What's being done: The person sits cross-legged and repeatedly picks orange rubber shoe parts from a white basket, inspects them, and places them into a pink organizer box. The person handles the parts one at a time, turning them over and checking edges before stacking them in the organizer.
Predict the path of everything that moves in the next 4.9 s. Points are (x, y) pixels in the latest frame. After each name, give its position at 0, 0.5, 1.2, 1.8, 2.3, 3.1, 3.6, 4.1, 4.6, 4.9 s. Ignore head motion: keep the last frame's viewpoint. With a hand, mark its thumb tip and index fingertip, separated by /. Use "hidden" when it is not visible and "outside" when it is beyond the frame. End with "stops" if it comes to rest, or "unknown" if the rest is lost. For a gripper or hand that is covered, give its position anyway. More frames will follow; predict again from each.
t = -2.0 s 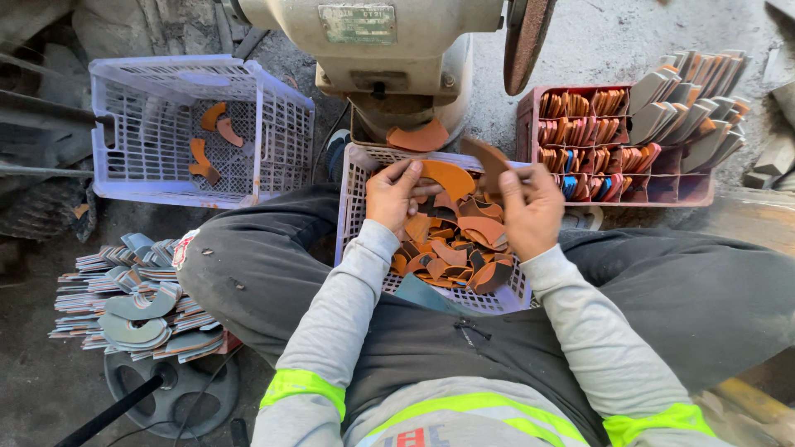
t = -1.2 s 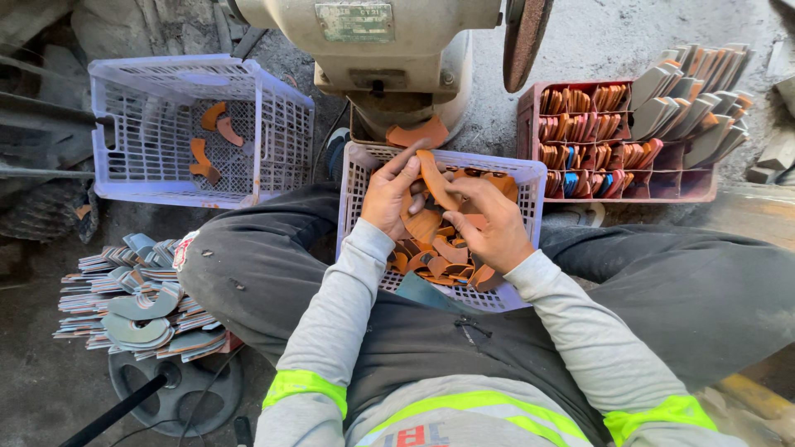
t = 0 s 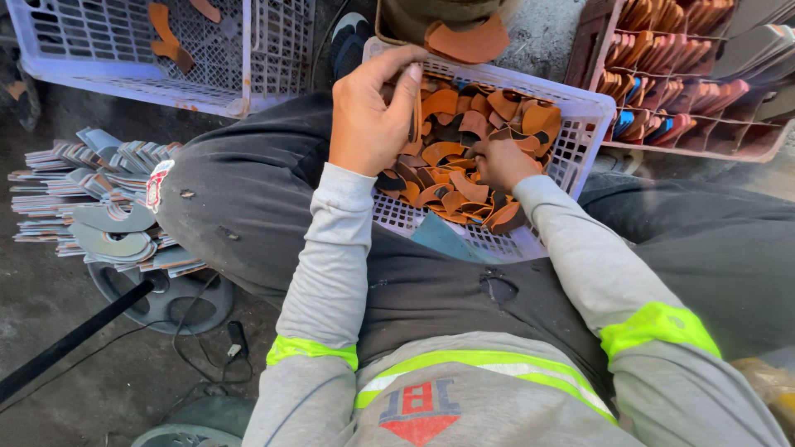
curved orange rubber pieces: (417, 114) hidden hidden hidden (406, 89) (408, 96) (408, 98) (395, 88) (336, 86) (344, 83)
stack of dark brown and orange rubber pieces: hidden hidden hidden (472, 146) (441, 96) (442, 100) (441, 101) (430, 90) (379, 69) (386, 65)
left hand: (416, 68)/(421, 53) (419, 81)/(422, 64) (423, 85)/(426, 76) (477, 132)/(473, 117) (443, 92)/(442, 83) (444, 95)/(443, 77) (443, 97)/(441, 83) (432, 82)/(431, 65) (372, 73)/(371, 68) (384, 67)/(382, 53)
right hand: (478, 157)/(470, 154) (456, 172)/(463, 158) (418, 167)/(421, 160) (496, 116)/(505, 102) (474, 125)/(478, 117) (510, 132)/(514, 110) (530, 137)/(533, 122) (498, 174)/(500, 154) (393, 121)/(384, 92) (444, 188)/(424, 169)

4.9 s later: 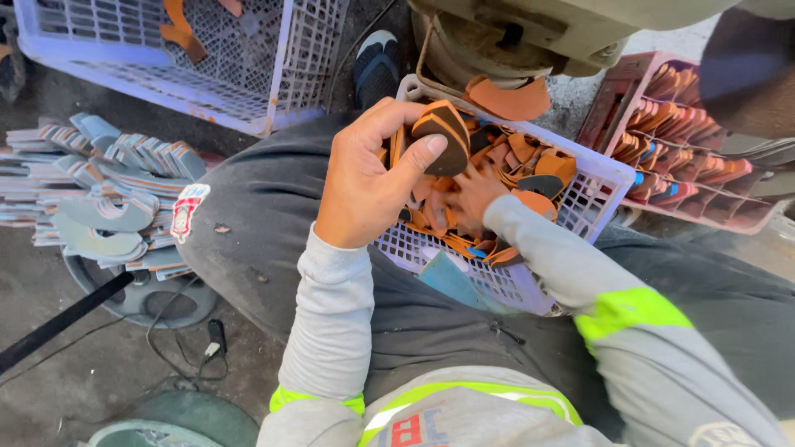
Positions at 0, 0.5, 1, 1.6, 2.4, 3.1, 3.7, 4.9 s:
curved orange rubber pieces: (396, 147) (378, 150) (381, 148) (381, 153) (377, 146) (394, 143) (492, 208) (487, 188)
stack of dark brown and orange rubber pieces: (442, 137) (426, 133) (426, 131) (426, 133) (422, 124) (436, 133) (538, 181) (522, 174)
left hand: (441, 140)/(440, 122) (425, 138)/(425, 124) (425, 135)/(422, 116) (429, 140)/(421, 119) (423, 132)/(413, 110) (437, 135)/(433, 114) (530, 167)/(542, 154) (524, 144)/(522, 136)
right hand: (450, 216)/(432, 194) (402, 145)/(406, 135) (476, 221)/(461, 209) (402, 157)/(395, 139) (394, 159)/(386, 138) (473, 195)/(471, 177) (566, 192)/(551, 178) (525, 208)/(535, 162)

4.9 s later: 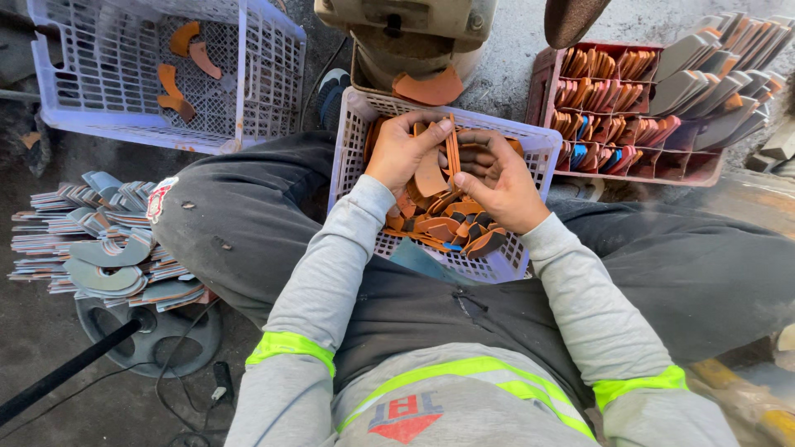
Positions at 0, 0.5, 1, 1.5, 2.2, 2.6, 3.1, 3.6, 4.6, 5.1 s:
curved orange rubber pieces: (429, 171) (424, 170) (423, 171) (404, 173) (425, 169) (424, 172) (420, 171) (336, 172) (328, 158) (382, 181)
stack of dark brown and orange rubber pieces: (452, 151) (453, 149) (451, 150) (476, 142) (452, 141) (456, 140) (450, 148) (353, 128) (351, 124) (412, 152)
left hand: (448, 125)/(450, 123) (443, 122)/(451, 114) (443, 122)/(448, 118) (428, 118)/(443, 122) (439, 117)/(453, 115) (440, 119)/(452, 99) (445, 123)/(445, 105) (346, 110)/(338, 80) (346, 109)/(340, 79) (413, 134)/(420, 113)
right hand: (457, 177)/(459, 138) (460, 171)/(460, 136) (458, 173)/(458, 138) (494, 148)/(482, 123) (458, 180)/(457, 132) (456, 184)/(460, 135) (456, 182)/(456, 135) (408, 201)/(402, 191) (409, 202)/(408, 184) (483, 180)/(495, 172)

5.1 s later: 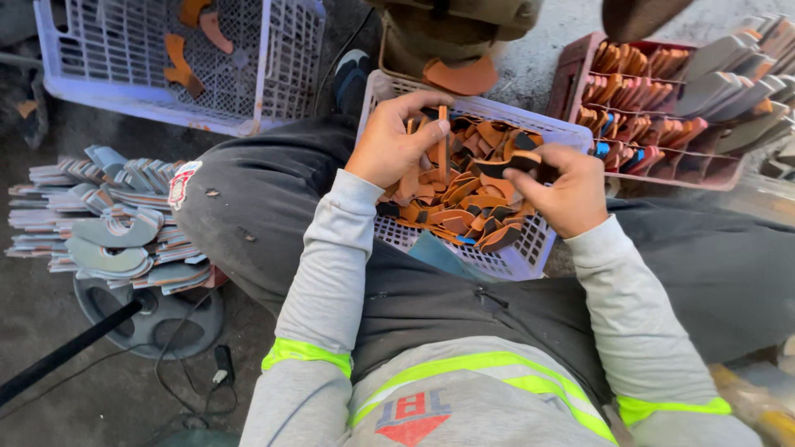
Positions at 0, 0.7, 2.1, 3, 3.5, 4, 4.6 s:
curved orange rubber pieces: (409, 171) (450, 167) (445, 161) (442, 173) hidden hidden hidden
stack of dark brown and orange rubber pieces: (442, 143) (482, 140) (499, 129) (482, 142) hidden hidden hidden
curved black piece with orange edge: (507, 164) (487, 141) (509, 127) (487, 142) hidden hidden hidden
left hand: (446, 124)/(453, 102) (481, 120)/(485, 103) (475, 108)/(482, 92) (477, 115)/(474, 108) (451, 145)/(442, 131) (492, 185)/(498, 135) (449, 241)/(472, 210)
right hand: (511, 174)/(524, 167) (491, 165)/(493, 132) (523, 150)/(508, 117) (492, 169)/(488, 132) (580, 127)/(575, 106) (588, 150)/(595, 128) (552, 147)/(556, 132)

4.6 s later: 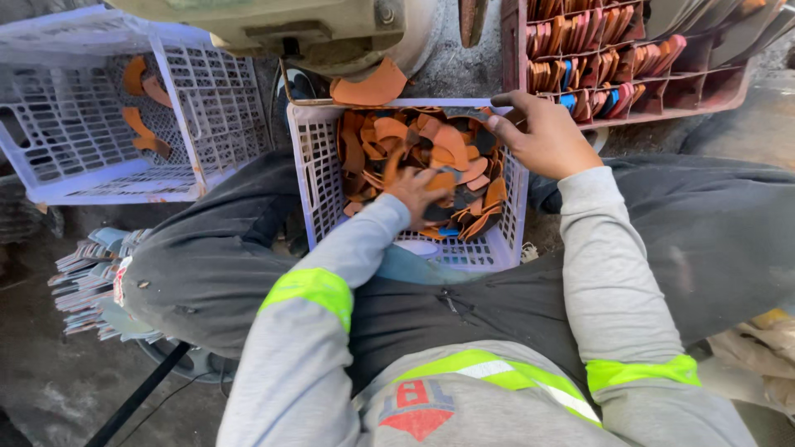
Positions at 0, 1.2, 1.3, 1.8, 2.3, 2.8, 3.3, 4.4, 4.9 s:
curved dark gray rubber piece: (470, 114) (441, 172) (440, 172) (480, 118) (466, 160) (463, 158) (457, 140) (418, 156) (420, 176)
curved dark gray rubber piece: hidden hidden hidden hidden hidden hidden hidden (413, 161) (414, 180)
left hand: (433, 230)/(451, 191) (382, 231)/(388, 194) (362, 229)/(378, 198) (465, 161)/(464, 133) (465, 172)/(463, 149) (463, 154)/(452, 130) (453, 138)/(455, 124) (394, 154)/(411, 127) (385, 150)/(401, 122)
right hand: (489, 121)/(496, 100) (463, 153)/(464, 152) (460, 169)/(463, 167) (472, 115)/(465, 124) (469, 136)/(482, 124) (475, 136)/(495, 118) (455, 139)/(456, 129) (437, 181)/(421, 135) (413, 211)/(421, 142)

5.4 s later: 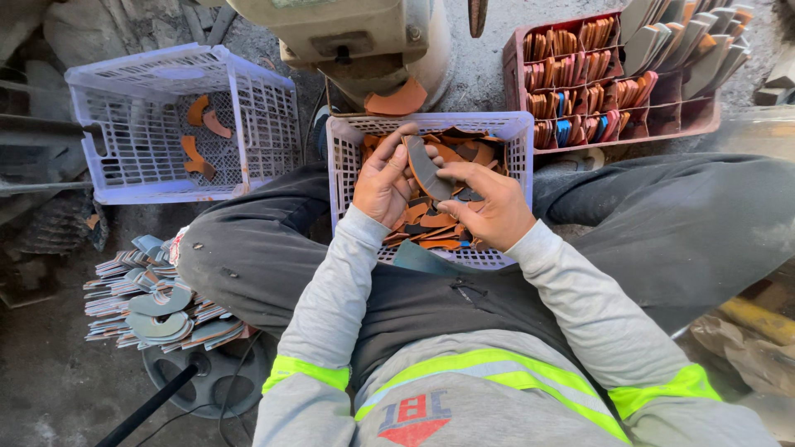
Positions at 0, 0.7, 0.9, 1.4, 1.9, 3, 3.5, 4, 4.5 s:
curved dark gray rubber piece: (426, 170) (424, 170) (422, 166) (425, 167) (425, 169) (424, 175) (463, 132) hidden hidden
curved dark gray rubber piece: (422, 173) (420, 173) (420, 169) (421, 169) (421, 171) (420, 176) (409, 162) (419, 167) (376, 157)
left hand: (399, 148)/(414, 127) (399, 151)/(414, 129) (395, 145)/(408, 125) (400, 146)/(414, 126) (394, 143)/(408, 126) (396, 150)/(408, 139) (392, 139)/(395, 136) (420, 172)/(417, 157) (384, 152)/(385, 151)
right hand: (443, 206)/(442, 171) (441, 209)/(433, 175) (443, 205)/(440, 167) (438, 205)/(440, 175) (440, 206)/(437, 183) (441, 209)/(435, 193) (475, 166)/(478, 150) (452, 175)/(454, 170) (431, 180)/(438, 169)

